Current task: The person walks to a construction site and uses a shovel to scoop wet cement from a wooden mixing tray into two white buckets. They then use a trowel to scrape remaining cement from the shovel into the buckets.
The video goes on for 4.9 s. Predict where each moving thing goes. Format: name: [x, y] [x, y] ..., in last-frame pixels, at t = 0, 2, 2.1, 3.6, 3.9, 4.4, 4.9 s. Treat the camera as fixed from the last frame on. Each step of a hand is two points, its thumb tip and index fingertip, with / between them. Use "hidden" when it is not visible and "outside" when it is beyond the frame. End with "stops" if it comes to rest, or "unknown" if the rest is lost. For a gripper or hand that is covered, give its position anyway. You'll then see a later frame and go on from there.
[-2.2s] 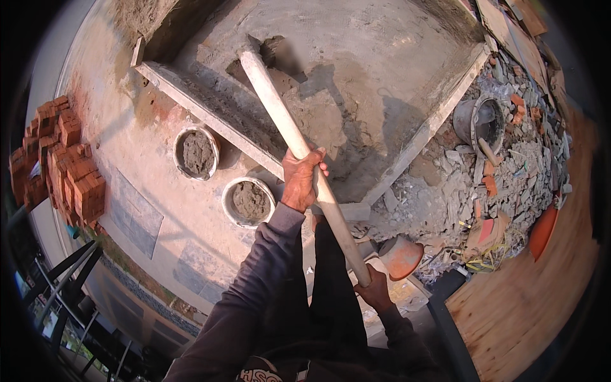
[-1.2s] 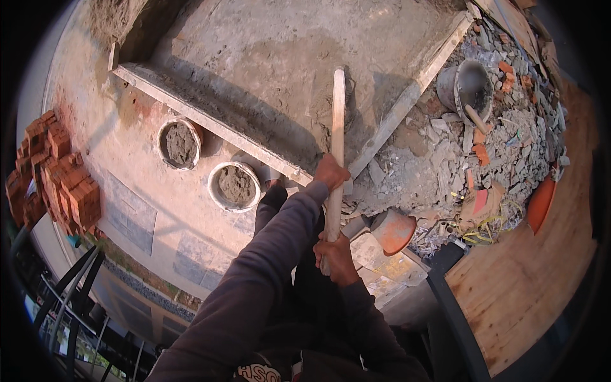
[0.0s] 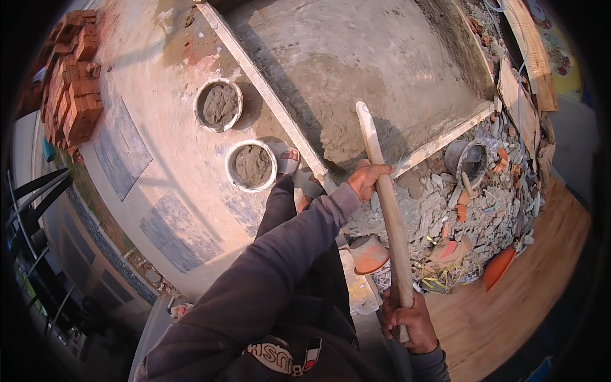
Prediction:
wooden-handled hoe (shovel): [377, 164] [275, 201] [275, 201] [276, 204] [275, 206] [265, 213] [271, 205]
left hand: [393, 167]/[389, 168] [271, 192]/[268, 193] [271, 191]/[268, 192] [275, 194]/[273, 196] [272, 195]/[271, 197] [257, 205]/[259, 208] [267, 193]/[269, 196]
right hand: [393, 318]/[388, 295] [394, 218]/[387, 212] [394, 216]/[387, 210] [397, 200]/[391, 195] [395, 199]/[388, 195] [386, 192]/[379, 188] [404, 183]/[396, 177]

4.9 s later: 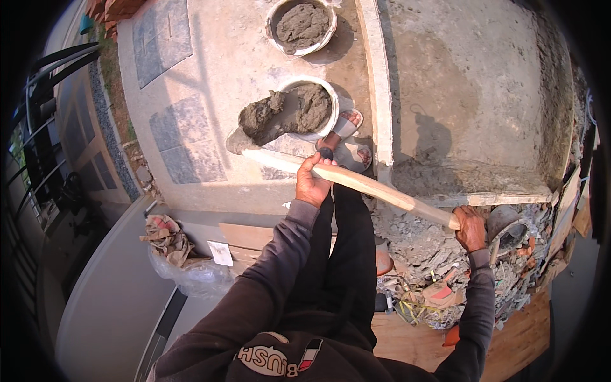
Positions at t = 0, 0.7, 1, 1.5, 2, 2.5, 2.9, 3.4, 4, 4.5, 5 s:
wooden-handled hoe (shovel): [315, 170] [302, 181] [309, 175] [302, 174] [304, 177] [301, 174] [383, 147] [465, 161] [447, 190] [434, 192] [444, 218]
left hand: [318, 154]/[317, 158] [311, 165]/[308, 165] [318, 163]/[314, 164] [311, 161]/[305, 160] [308, 168]/[304, 167] [313, 163]/[309, 163] [434, 178]/[427, 171] [442, 219]/[435, 212] [413, 226]/[411, 221] [398, 230]/[392, 226] [429, 257]/[417, 249]
right hand: [460, 224]/[457, 214] [433, 232]/[429, 225] [431, 237]/[428, 230] [426, 235]/[425, 228] [427, 237]/[425, 231] [402, 266]/[405, 260] [369, 301]/[377, 295] [388, 245]/[395, 241] [370, 231]/[379, 226] [354, 241]/[361, 236] [388, 290]/[388, 275]

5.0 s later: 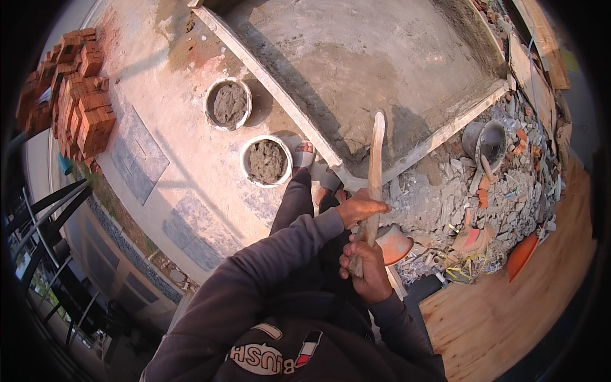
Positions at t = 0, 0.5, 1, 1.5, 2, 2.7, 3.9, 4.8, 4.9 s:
wooden-handled hoe (shovel): [375, 172] [397, 165] [305, 166] [274, 200] [285, 190] [258, 180] [217, 167] [202, 186] [203, 188]
left hand: [391, 208]/[383, 208] [416, 180]/[412, 178] [299, 122]/[300, 128] [254, 178]/[254, 182] [279, 178]/[279, 180] [250, 168]/[250, 169] [205, 140]/[204, 145] [190, 151]/[192, 157] [193, 152]/[195, 156]
right hand: [354, 245]/[354, 237] [411, 313]/[405, 291] [416, 370]/[418, 332] [397, 256]/[394, 245] [408, 212]/[404, 208] [397, 205]/[391, 198] [453, 180]/[461, 170] [486, 180]/[494, 177] [486, 179]/[494, 176]

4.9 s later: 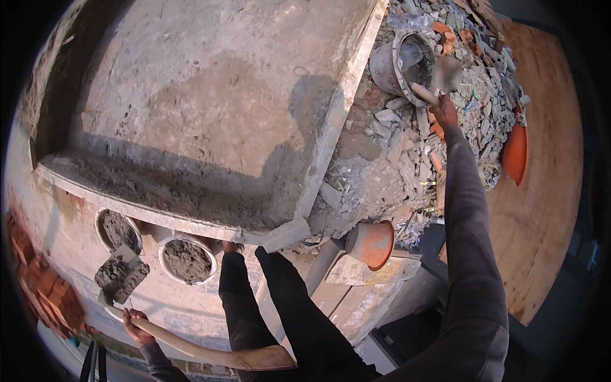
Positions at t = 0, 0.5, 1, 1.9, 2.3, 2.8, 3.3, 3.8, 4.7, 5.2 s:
wooden-handled hoe (shovel): [156, 331] [153, 328] [156, 322] [133, 332] [111, 327] [105, 333] [106, 327] [105, 315] [99, 310] [101, 311]
metal trowel with wooden handle: [415, 88] [417, 85] [456, 99] [240, 277] [171, 279] [155, 258] [141, 253] [93, 241] [109, 250] [112, 245]
left hand: [124, 309]/[127, 311] [123, 306]/[127, 310] [121, 303]/[124, 305] [104, 307]/[106, 307] [105, 314]/[105, 313] [111, 333]/[107, 328] [112, 328]/[110, 322] [114, 318]/[110, 313] [107, 312]/[104, 306] [109, 314]/[106, 307]
right hand: [432, 107]/[439, 97] [436, 100]/[442, 98] [477, 130]/[474, 132] [298, 300]/[286, 284] [195, 293]/[182, 279] [165, 262]/[153, 254] [166, 275]/[156, 260] [118, 258]/[93, 252] [134, 259]/[110, 253] [136, 251]/[113, 249]

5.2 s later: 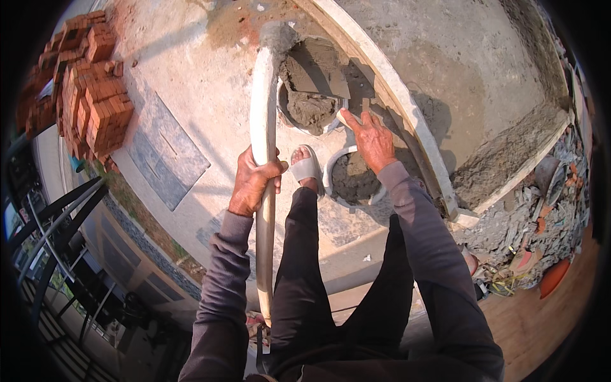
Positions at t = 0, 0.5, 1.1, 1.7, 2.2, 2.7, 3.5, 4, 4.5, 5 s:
wooden-handled hoe (shovel): [264, 153] [262, 150] [255, 150] [250, 153] [241, 151] [220, 188] [256, 203] [259, 203] [267, 199] [244, 200]
metal trowel with wooden handle: [330, 103] [318, 78] [320, 99] [336, 80] [338, 121] [353, 122] [333, 100] [331, 106] [320, 107] [339, 104]
left hand: [285, 165]/[278, 154] [283, 165]/[278, 154] [278, 164]/[272, 153] [271, 166]/[264, 156] [263, 167]/[257, 158] [247, 193]/[235, 191] [272, 217]/[261, 211] [272, 218]/[260, 204] [279, 215]/[269, 201] [263, 219]/[255, 205]
right hand: [365, 134]/[345, 109] [353, 114]/[332, 87] [355, 132]/[337, 110] [373, 117]/[353, 91] [365, 150]/[351, 129] [374, 169]/[374, 140] [371, 145]/[357, 114] [377, 156]/[362, 122] [372, 156]/[353, 122] [367, 155]/[362, 123]

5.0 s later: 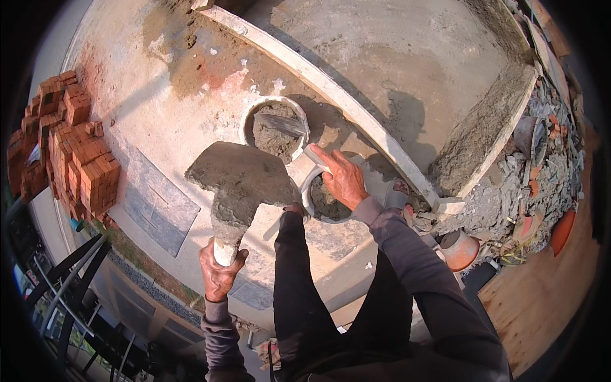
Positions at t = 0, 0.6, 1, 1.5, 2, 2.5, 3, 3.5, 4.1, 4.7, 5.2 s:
wooden-handled hoe (shovel): [228, 239] [438, 174] [503, 134] [467, 145] [493, 148] [496, 154] stops
metal trowel with wooden handle: [294, 134] [441, 221] [488, 227] [487, 247] [557, 212] [545, 156] [540, 149] [539, 152] [542, 160] stops
left hand: [245, 253]/[235, 242] [422, 199]/[387, 164] [499, 131]/[488, 111] [467, 136]/[463, 138] [489, 135]/[480, 140] [308, 274]/[297, 268] [304, 318]/[297, 310] [306, 315]/[300, 307] [318, 309]/[314, 304] [238, 272]/[237, 263] [236, 279]/[235, 270]
right hand: [330, 175]/[318, 147] [412, 262]/[421, 235] [454, 267]/[462, 245] [462, 278]/[464, 263] [524, 228]/[530, 216] [533, 159]/[535, 153] [532, 150]/[532, 148] [534, 154]/[532, 152] [500, 209]/[500, 202] [381, 309]/[378, 306] [368, 274]/[365, 264]

